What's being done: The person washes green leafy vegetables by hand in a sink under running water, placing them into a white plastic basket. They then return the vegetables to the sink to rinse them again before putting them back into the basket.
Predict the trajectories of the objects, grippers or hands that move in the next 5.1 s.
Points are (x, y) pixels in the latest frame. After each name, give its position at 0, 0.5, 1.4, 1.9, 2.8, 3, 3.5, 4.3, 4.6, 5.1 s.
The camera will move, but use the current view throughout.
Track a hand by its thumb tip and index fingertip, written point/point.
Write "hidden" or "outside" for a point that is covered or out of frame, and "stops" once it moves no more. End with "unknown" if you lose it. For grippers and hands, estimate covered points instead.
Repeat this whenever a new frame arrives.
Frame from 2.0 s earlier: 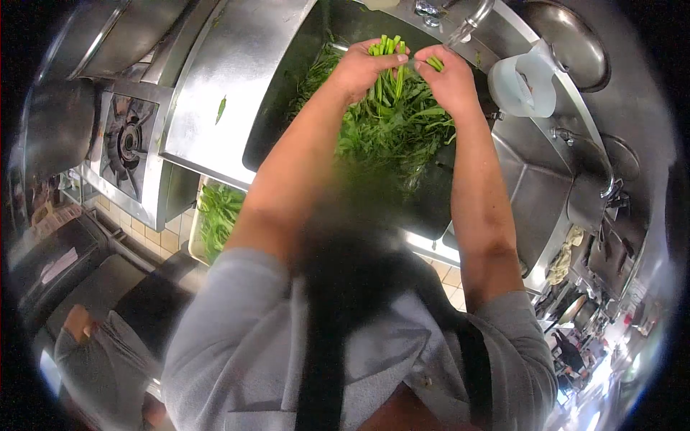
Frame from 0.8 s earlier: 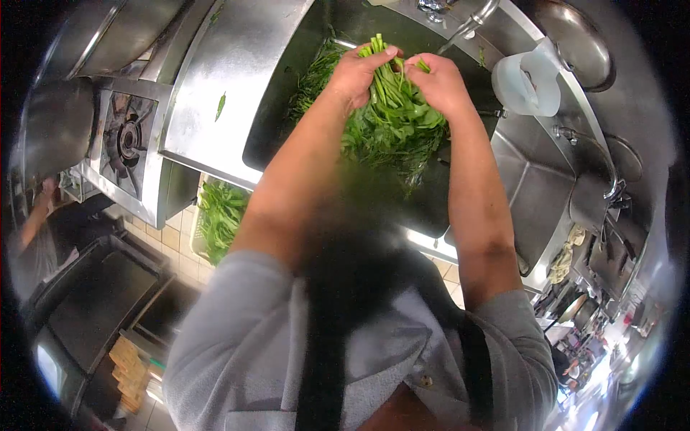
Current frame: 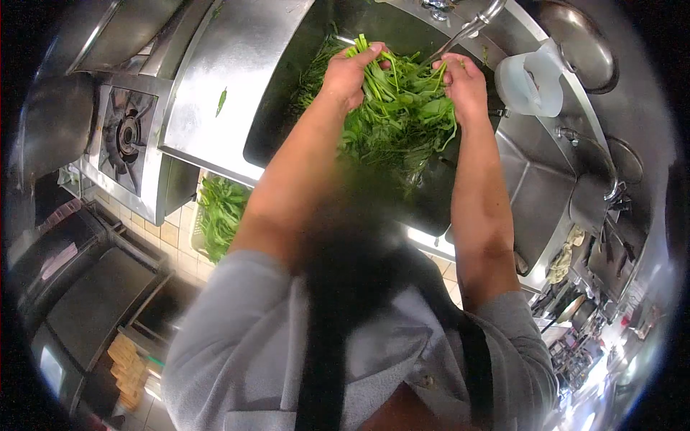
bunch of leafy green stalks: (397, 97) (394, 103) (409, 88) (411, 89) (409, 87) (419, 85) (410, 90) (415, 102) (397, 111) (404, 105)
left hand: (378, 43)/(382, 47) (391, 51)/(398, 53) (418, 52)/(410, 49) (425, 50)/(418, 50) (400, 51)/(395, 40) (434, 51)/(427, 35) (419, 52)/(416, 47) (382, 94)/(376, 87) (402, 60)/(407, 60) (380, 62)/(382, 62)
right hand: (448, 55)/(440, 55) (389, 69)/(392, 66) (422, 58)/(422, 58) (428, 55)/(428, 54) (449, 36)/(447, 38) (435, 35)/(434, 36) (425, 58)/(425, 58) (479, 45)/(471, 47) (400, 88)/(402, 85) (452, 61)/(444, 59)

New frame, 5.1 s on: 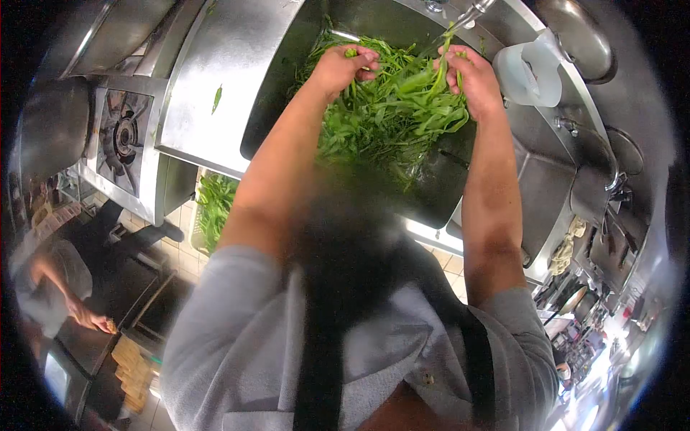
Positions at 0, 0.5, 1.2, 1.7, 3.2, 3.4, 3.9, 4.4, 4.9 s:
left hand: (376, 54)/(378, 54) (410, 36)/(398, 33) (408, 39)/(398, 41) (402, 29)/(398, 33) (399, 49)/(393, 43) (392, 48)/(388, 41) (384, 27)/(387, 23) (396, 47)/(400, 37) (397, 54)/(399, 50)
right hand: (449, 51)/(441, 49) (451, 56)/(456, 51) (440, 47)/(437, 48) (398, 63)/(403, 58) (419, 54)/(417, 54) (444, 49)/(438, 47) (394, 75)/(401, 67) (418, 77)/(419, 71) (406, 69)/(411, 70)

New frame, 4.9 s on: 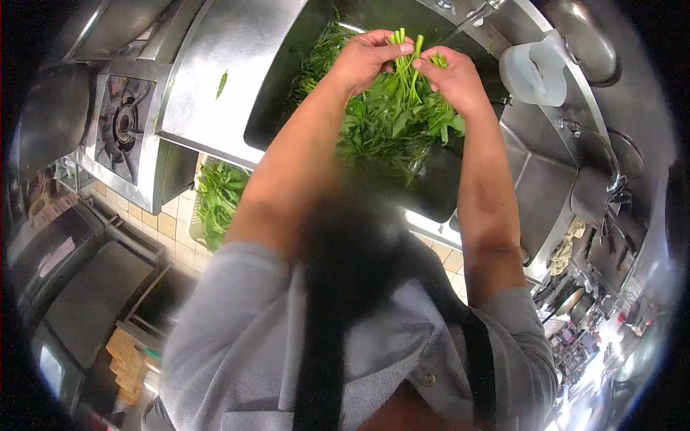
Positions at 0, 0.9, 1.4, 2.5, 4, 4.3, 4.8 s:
bunch of leafy green stalks: (412, 92) (408, 90) (421, 85) (434, 79) (207, 239) (218, 235) (213, 218)
left hand: (409, 45)/(410, 42) (402, 42)/(404, 37) (420, 53)/(415, 38) (448, 41)/(447, 21) (190, 224)/(177, 226) (226, 212)/(205, 225) (218, 214)/(204, 217)
right hand: (416, 61)/(421, 62) (467, 51)/(461, 48) (457, 25)/(456, 25) (441, 31)/(448, 31) (469, 140)/(461, 136) (459, 157)/(454, 148) (446, 150)/(446, 142)

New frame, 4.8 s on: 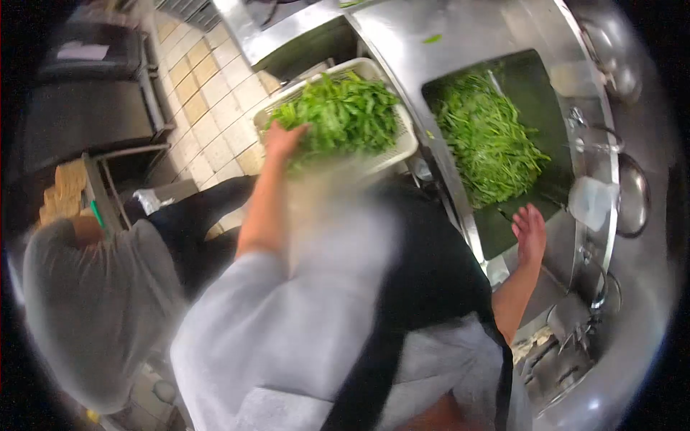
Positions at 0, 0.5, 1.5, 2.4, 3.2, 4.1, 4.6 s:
bunch of leafy green stalks: hidden hidden (468, 112) (476, 120) (480, 121) (495, 141) (550, 148)
left hand: (305, 122)/(280, 117) (286, 107)/(269, 109) (460, 68)/(463, 28) (459, 69)/(456, 26) stops
right hand: (532, 207)/(528, 204) (580, 129)/(572, 121) (460, 103)/(465, 103) (473, 105)/(486, 107) (477, 107)/(482, 107) (503, 124)/(501, 131) (559, 133)/(558, 130)

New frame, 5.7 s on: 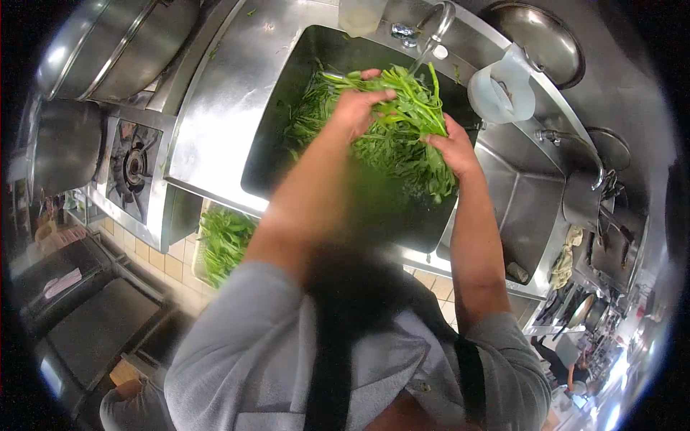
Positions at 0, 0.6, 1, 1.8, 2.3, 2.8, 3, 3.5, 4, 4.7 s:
bunch of leafy green stalks: (418, 116) (431, 117) (437, 123) (464, 137) (461, 138) (406, 110) (417, 123) (452, 142) (403, 120) (334, 127)
left hand: (399, 92)/(390, 78) (404, 94)/(397, 71) (410, 81)/(403, 71) (403, 66)/(397, 67) (424, 147)/(412, 126) (406, 68)/(406, 67) (401, 59)/(406, 62) (376, 78)/(370, 71) (408, 85)/(409, 86) (343, 101)/(336, 95)
right hand: (428, 133)/(428, 112) (449, 140)/(445, 116) (450, 146)/(445, 122) (477, 162)/(472, 138) (464, 159)/(466, 139) (412, 129)/(413, 113) (429, 144)/(431, 125) (459, 166)/(462, 144) (404, 136)/(408, 115) (410, 48)/(404, 50)

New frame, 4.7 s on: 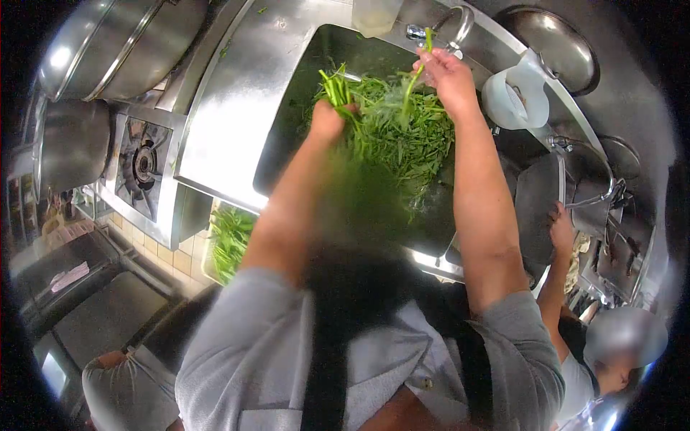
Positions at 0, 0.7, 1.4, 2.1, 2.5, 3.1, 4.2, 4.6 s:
bunch of leafy green stalks: (347, 129) (383, 103) (381, 100) (389, 106) (395, 112) (388, 103) (391, 119) (391, 106)
left hand: (357, 103)/(350, 97) (394, 64)/(396, 61) (398, 62)/(395, 57) (396, 67)/(389, 68) (395, 62)/(402, 67) (396, 64)/(393, 59) (386, 81)/(391, 81) (402, 68)/(399, 62)
right hand: (426, 52)/(419, 53) (393, 85)/(398, 77) (422, 80)/(414, 79) (460, 70)/(454, 67) (403, 86)/(405, 82) (420, 76)/(416, 74) (421, 81)/(418, 82) (422, 89)/(418, 87)

